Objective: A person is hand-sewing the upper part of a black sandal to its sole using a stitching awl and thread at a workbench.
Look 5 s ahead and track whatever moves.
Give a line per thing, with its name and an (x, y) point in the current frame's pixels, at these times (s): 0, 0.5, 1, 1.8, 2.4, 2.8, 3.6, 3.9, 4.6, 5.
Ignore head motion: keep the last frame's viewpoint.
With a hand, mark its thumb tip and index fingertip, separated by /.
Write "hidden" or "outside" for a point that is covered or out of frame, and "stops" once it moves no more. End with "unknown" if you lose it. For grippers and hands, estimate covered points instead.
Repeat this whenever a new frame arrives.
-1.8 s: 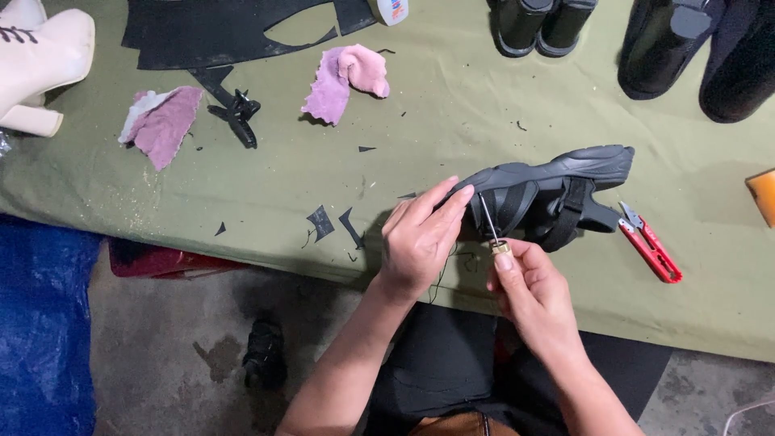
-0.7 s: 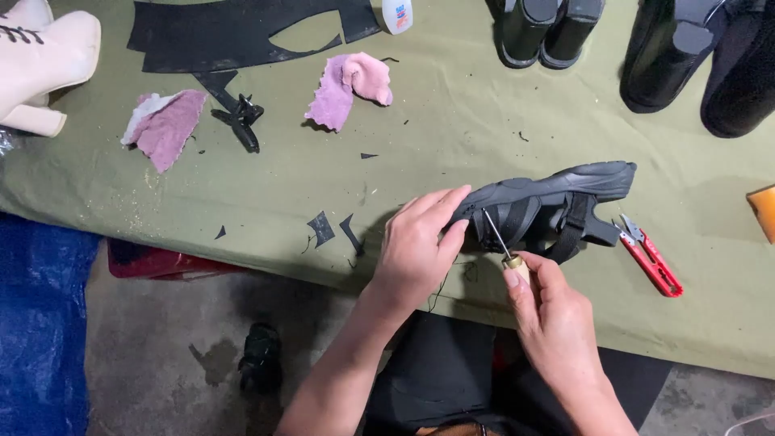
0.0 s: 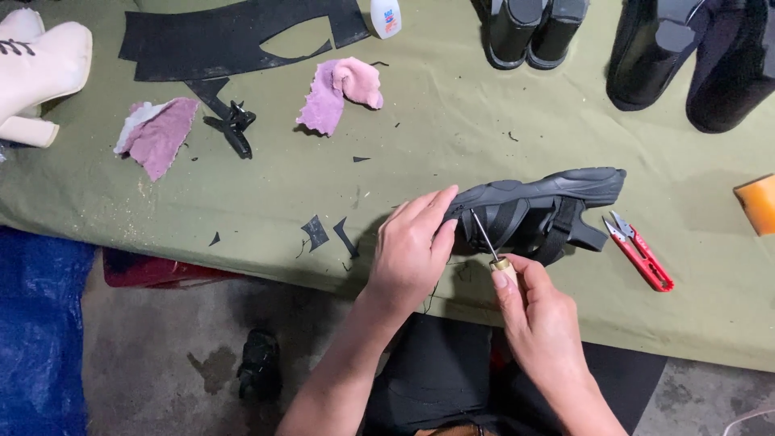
wooden-handled stitching awl: (500, 264) (496, 264) (494, 259) (490, 250) (492, 258) (490, 265) (489, 260) stops
right hand: (500, 276)/(498, 264) (493, 281)/(507, 258) (491, 276)/(503, 254) (489, 263)/(500, 247) (489, 270)/(499, 252) (491, 279)/(496, 259) (483, 274)/(500, 260) (489, 273)/(506, 256) (486, 269)/(505, 253) (492, 265)/(493, 251)

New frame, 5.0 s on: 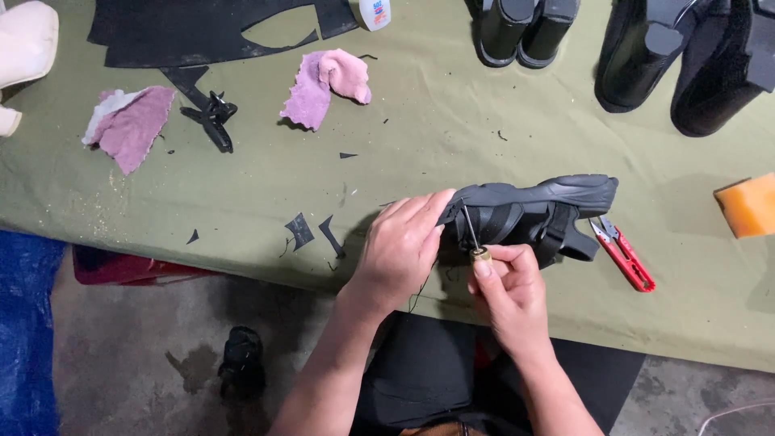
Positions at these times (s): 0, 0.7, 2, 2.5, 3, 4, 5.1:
black sandal: (521, 216) (510, 199) (510, 197) (507, 197) (506, 198) (506, 199) (508, 207)
wooden-handled stitching awl: (480, 254) (485, 249) (479, 239) (477, 244) (482, 237) (473, 245) (480, 245)
left hand: (437, 223)/(454, 190) (439, 218)/(443, 184) (435, 214)/(443, 181) (436, 216)/(443, 183) (438, 216)/(445, 183) (435, 219)/(445, 186) (433, 229)/(437, 183)

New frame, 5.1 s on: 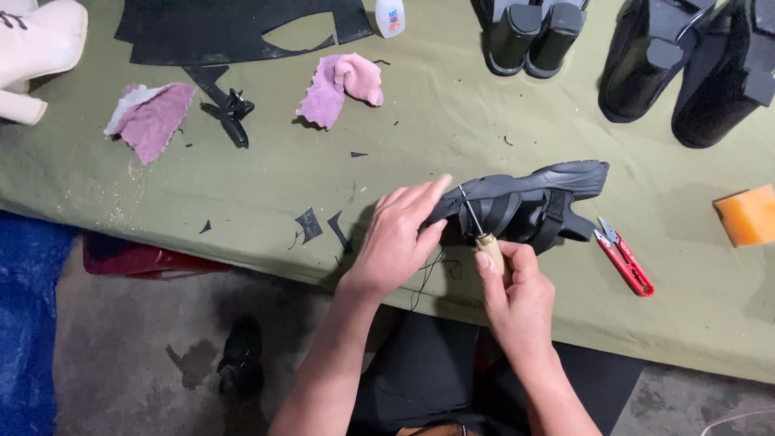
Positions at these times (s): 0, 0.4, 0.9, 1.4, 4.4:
black sewing thread: (426, 274) (436, 263) (418, 284) (402, 270) (383, 251)
left hand: (442, 224)/(447, 179) (444, 268)/(426, 253) (395, 328)/(405, 342) (361, 337)/(372, 323) (229, 427)/(211, 391)

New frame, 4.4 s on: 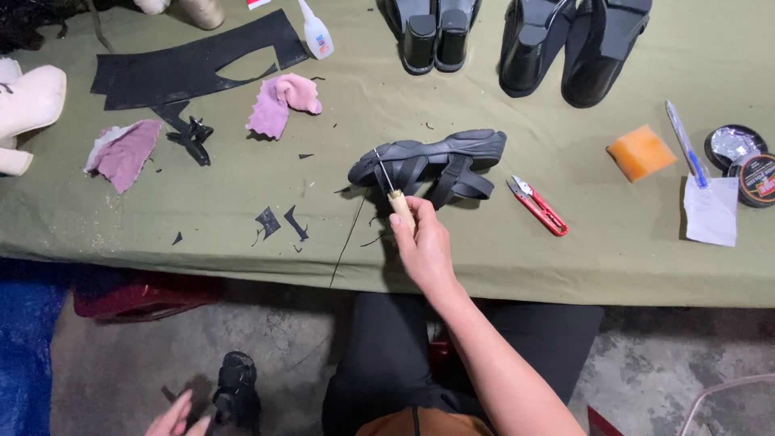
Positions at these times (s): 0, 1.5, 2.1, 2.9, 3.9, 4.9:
black sewing thread: (345, 246) (337, 233) (353, 211) (378, 235) (424, 266) (412, 250)
left hand: (208, 419)/(190, 389) (315, 283)/(319, 273) (329, 362)/(331, 330) (376, 231)/(367, 197) (375, 188)/(382, 181) (374, 189)/(380, 181)
right hand: (397, 218)/(403, 206) (387, 220)/(399, 200) (376, 264)/(382, 238) (399, 244)/(391, 245) (454, 329)/(459, 343) (488, 146)/(530, 103)

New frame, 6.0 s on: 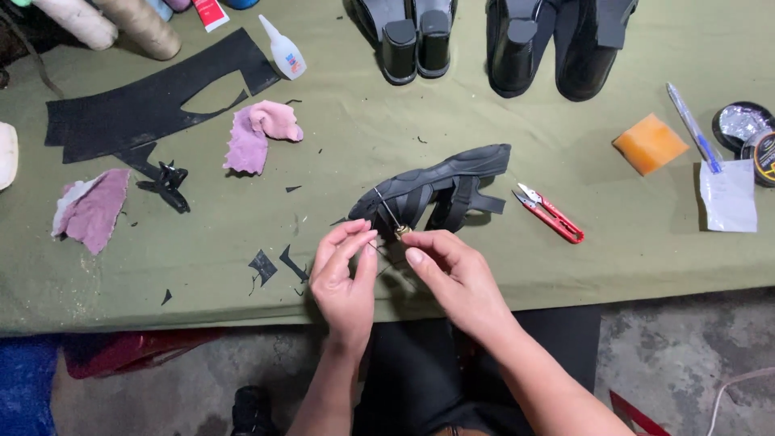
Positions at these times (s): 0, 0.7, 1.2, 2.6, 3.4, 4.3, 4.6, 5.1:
wooden-handled stitching awl: (402, 233) (378, 227) stops
black sewing thread: (383, 254) (396, 277) (399, 266) (445, 256) (415, 279) (383, 221) (385, 219) (381, 214)
left hand: (370, 244)/(376, 233) (393, 265)/(400, 267) (396, 281)/(408, 282) (359, 226)/(342, 208) (370, 212)/(374, 214) (376, 216)/(377, 215) (377, 218)/(377, 215) (377, 216)/(357, 194)
right hand: (411, 254)/(401, 240) (395, 246)/(368, 259) (396, 235)/(380, 233) (469, 276)/(462, 287) (455, 285)/(465, 273) (394, 235)/(384, 209) (397, 229)/(391, 226) (390, 216)/(385, 220)

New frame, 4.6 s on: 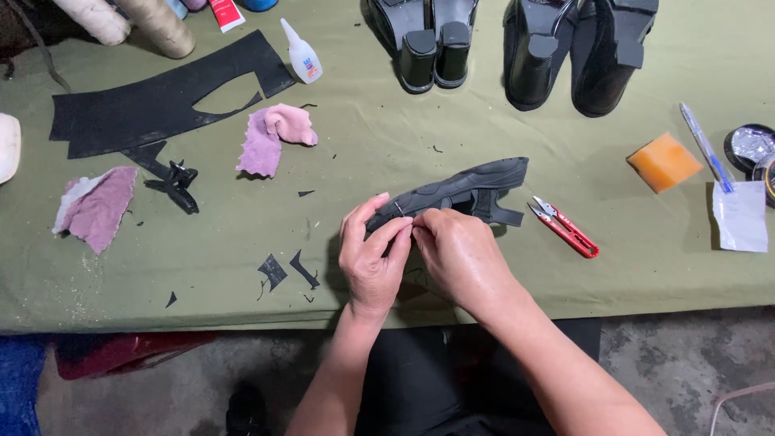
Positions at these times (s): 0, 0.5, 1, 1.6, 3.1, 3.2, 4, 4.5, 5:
black sewing thread: (413, 223) (411, 218) (415, 218) (409, 221) (410, 240) (410, 240) (413, 214) stops
left hand: (406, 221)/(408, 219) (405, 220)/(387, 197) (406, 217)/(389, 196) (396, 217)/(379, 198) (390, 222)/(384, 202) (390, 222)/(384, 202) (398, 223)/(385, 200) (397, 224)/(384, 201) (392, 224)/(382, 205)
right hand: (423, 233)/(417, 230) (420, 220)/(415, 224) (426, 217)/(422, 219) (416, 218)/(415, 217) (417, 237)/(417, 237) (414, 238)/(418, 238) (424, 214)/(425, 210) (426, 210)/(423, 206) (420, 214)/(419, 210)

